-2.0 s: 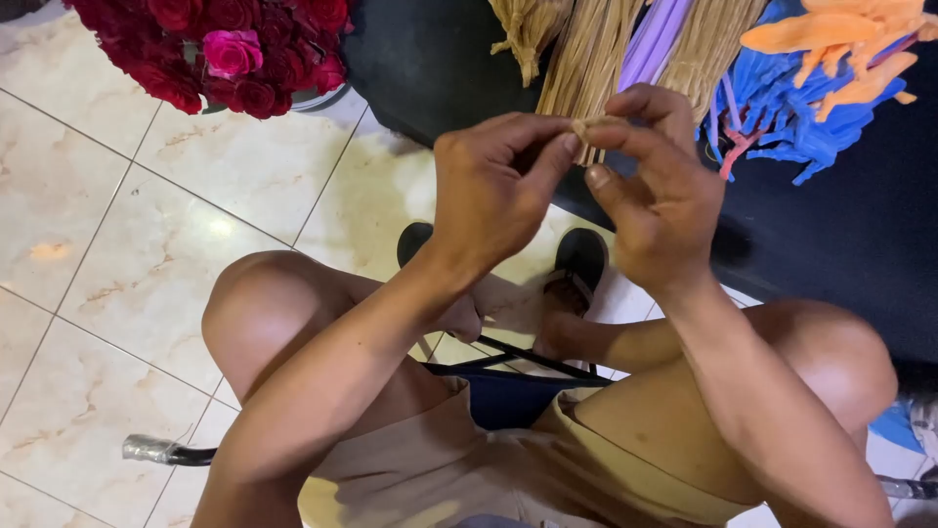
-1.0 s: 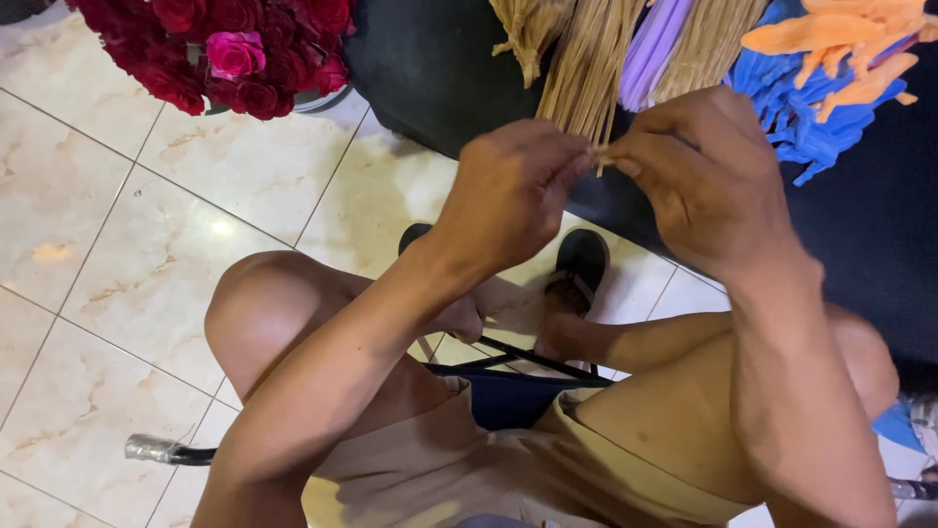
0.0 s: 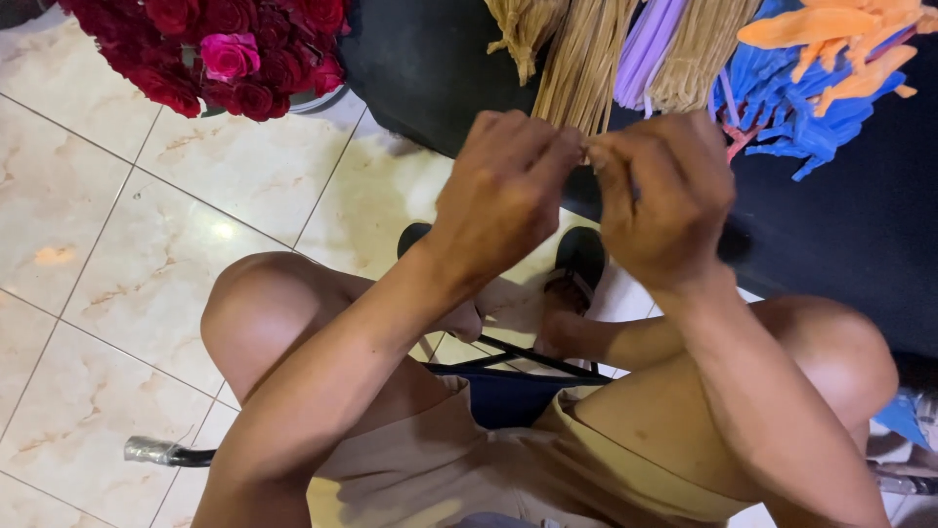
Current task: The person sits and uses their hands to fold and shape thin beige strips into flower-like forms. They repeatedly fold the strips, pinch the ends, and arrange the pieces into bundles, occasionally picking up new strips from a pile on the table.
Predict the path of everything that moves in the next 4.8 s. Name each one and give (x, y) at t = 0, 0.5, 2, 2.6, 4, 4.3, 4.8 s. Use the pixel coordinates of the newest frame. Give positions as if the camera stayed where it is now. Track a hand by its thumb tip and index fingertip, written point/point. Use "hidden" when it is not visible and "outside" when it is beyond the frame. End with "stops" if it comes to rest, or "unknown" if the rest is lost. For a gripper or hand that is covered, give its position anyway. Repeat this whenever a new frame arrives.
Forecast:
beige pipe-cleaner petal: (585, 148) (582, 145) (581, 139) (581, 157) (503, 237) (601, 72) (621, 94)
left hand: (565, 145)/(584, 148) (580, 144)/(585, 147) (563, 140)/(570, 156) (573, 156)/(565, 192) (569, 163)/(582, 161) (571, 144)/(580, 92) (596, 154)/(594, 169)

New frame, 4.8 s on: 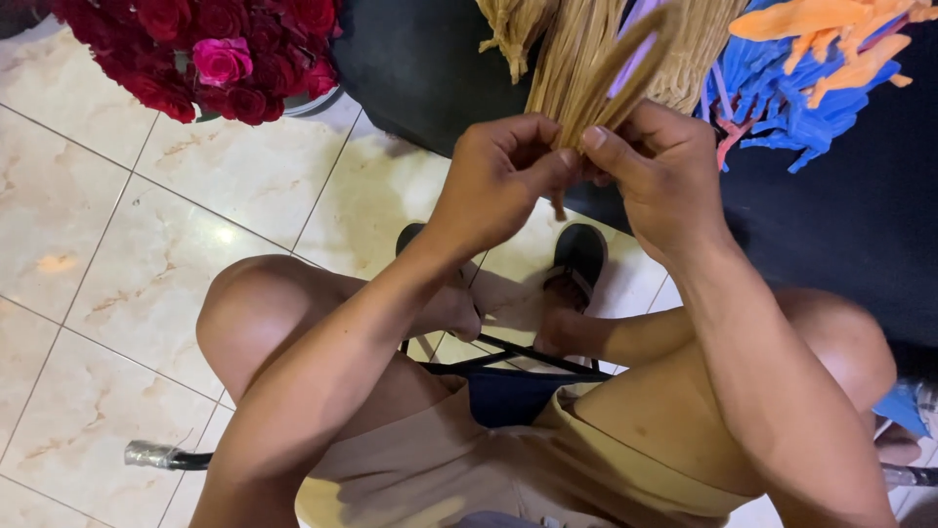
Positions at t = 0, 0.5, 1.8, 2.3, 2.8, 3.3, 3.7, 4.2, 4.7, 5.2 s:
beige pipe-cleaner petal: (608, 91) (603, 117) (609, 131) (615, 142) (619, 145) (638, 136) (613, 123) (621, 139) (601, 144) (575, 183)
left hand: (584, 152)/(583, 167) (580, 173)/(562, 203) (581, 177)/(579, 219) (580, 181)/(576, 222) (587, 187)/(571, 233) (611, 197)/(601, 238) (580, 183)/(587, 229) (598, 194)/(588, 242) (580, 196)/(589, 206) (573, 141)/(586, 178)
right hand: (584, 132)/(585, 136) (616, 103)/(610, 114) (623, 114)/(619, 117) (596, 106)/(555, 125) (636, 63)/(637, 150) (670, 40)/(613, 89) (560, 151)/(520, 150) (603, 83)/(558, 125) (628, 84)/(622, 77) (596, 153)/(567, 125)

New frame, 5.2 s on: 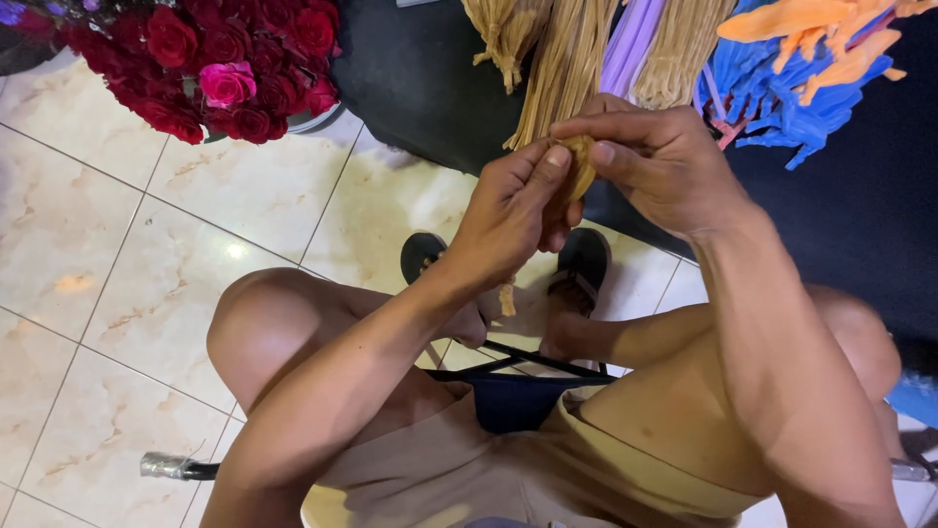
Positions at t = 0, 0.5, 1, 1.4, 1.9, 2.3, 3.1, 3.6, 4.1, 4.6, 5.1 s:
beige pipe-cleaner petal: (569, 188) (566, 208) (557, 208) (558, 214) (596, 126) (598, 117) (602, 120) (603, 119) (617, 126) (616, 139) (613, 126)
left hand: (564, 147)/(579, 182) (575, 154)/(588, 204) (563, 167)/(581, 184) (576, 169)/(581, 197) (571, 169)/(571, 215) (575, 184)/(578, 198) (560, 182)/(563, 218) (563, 186)/(568, 214) (567, 197)/(567, 231) (578, 193)/(579, 234) (575, 192)/(579, 235)
right hand: (588, 158)/(559, 132) (584, 153)/(566, 140) (611, 105)/(565, 126) (561, 123)/(572, 145) (557, 154)/(573, 179) (570, 145)/(582, 149) (545, 174)/(524, 164) (571, 106)/(562, 124) (551, 141)/(527, 164) (639, 52)/(596, 103) (588, 99)/(560, 135)

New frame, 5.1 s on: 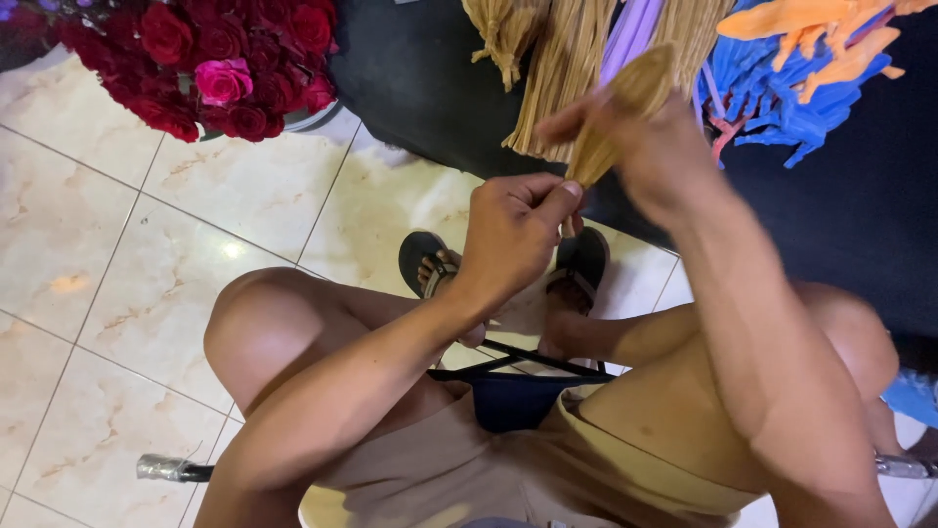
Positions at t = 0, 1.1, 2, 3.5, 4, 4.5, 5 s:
beige pipe-cleaner petal: (613, 120) (557, 200) (557, 200) (602, 133) (604, 144) (586, 135) (571, 210)
left hand: (574, 187)/(578, 231) (566, 149)/(588, 167) (564, 149)/(570, 189) (568, 173)/(575, 207) (580, 183)/(589, 211) (573, 172)/(571, 209) (543, 136)/(543, 144)
right hand: (587, 93)/(558, 130) (570, 149)/(544, 133) (560, 111)/(566, 134) (593, 90)/(562, 117) (611, 68)/(585, 109) (582, 99)/(589, 88) (548, 163)/(566, 141)

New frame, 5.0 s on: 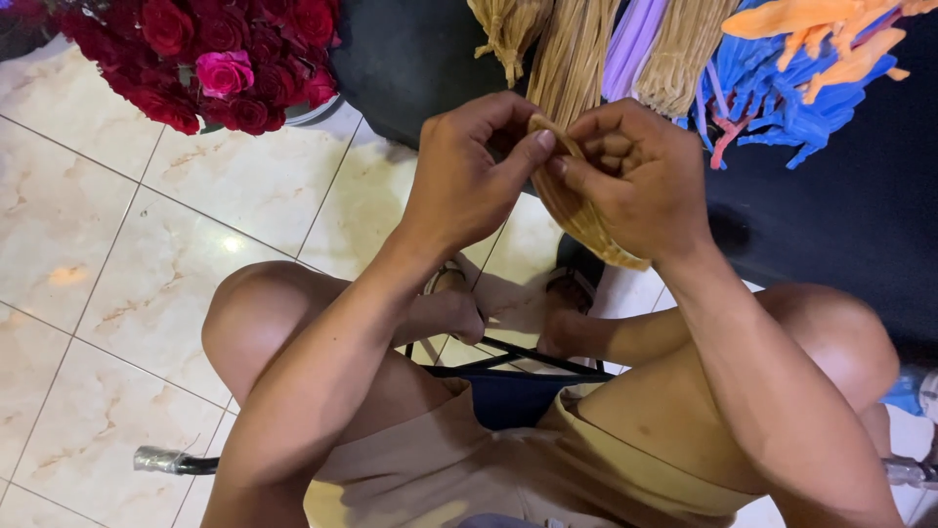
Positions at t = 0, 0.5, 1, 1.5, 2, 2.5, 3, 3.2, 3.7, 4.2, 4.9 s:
beige pipe-cleaner petal: (575, 208) (571, 215) (569, 217) (560, 169) (555, 185) (544, 155) (543, 161) (549, 170) (532, 131) (528, 138) (546, 156)
left hand: (548, 134)/(547, 141) (545, 131)/(538, 147) (550, 133)/(548, 143) (549, 117)/(545, 113) (556, 128)/(549, 147) (531, 110)/(536, 108) (549, 133)/(536, 156) (553, 136)/(543, 158) (544, 118)/(542, 127) (559, 138)/(549, 154) (547, 113)/(548, 112)
right hand: (552, 161)/(570, 140) (552, 164)/(560, 148) (553, 163)/(551, 155) (569, 155)/(581, 136) (565, 157)/(558, 147) (562, 168)/(564, 128) (569, 158)/(566, 148) (575, 161)/(559, 160) (565, 170)/(576, 151) (554, 168)/(553, 158) (556, 151)/(563, 124)

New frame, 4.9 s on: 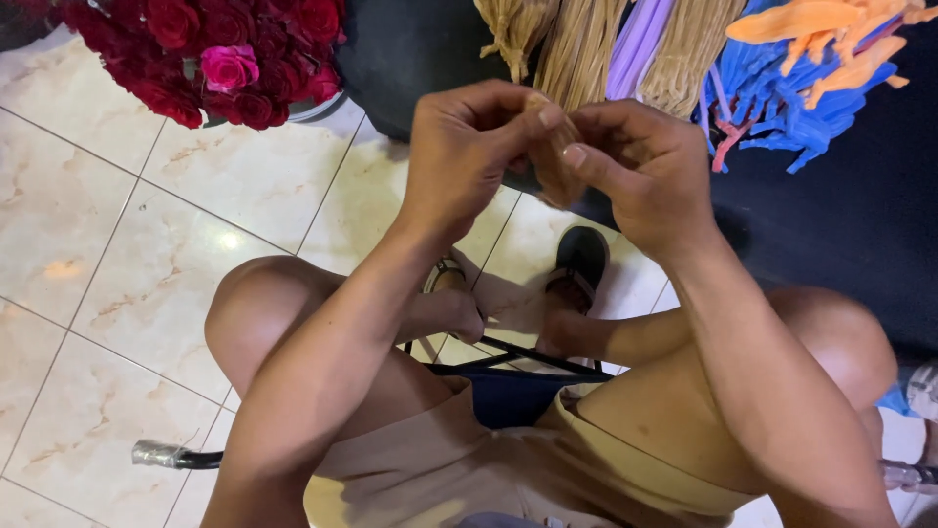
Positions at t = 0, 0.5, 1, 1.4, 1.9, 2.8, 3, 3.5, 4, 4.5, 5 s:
beige pipe-cleaner petal: (554, 155) (575, 182) (569, 188) (562, 166) (556, 171) (533, 139) (518, 118) (510, 101) (528, 74) (575, 80) (617, 106)
left hand: (558, 112)/(558, 111) (559, 128)/(557, 149) (562, 131)/(558, 157) (568, 134)/(564, 139) (566, 131)/(562, 136) (565, 134)/(552, 146) (551, 116)/(550, 124) (565, 130)/(563, 137) (579, 130)/(566, 119) (569, 145)/(562, 172) (577, 175)/(572, 209)
right hand: (564, 150)/(571, 124) (577, 159)/(581, 142) (573, 165)/(573, 157) (579, 158)/(584, 143) (572, 167)/(569, 163) (565, 165)/(563, 160) (566, 169)/(564, 135) (563, 162)/(577, 143) (553, 142)/(570, 119) (572, 133)/(589, 106) (541, 150)/(561, 169)

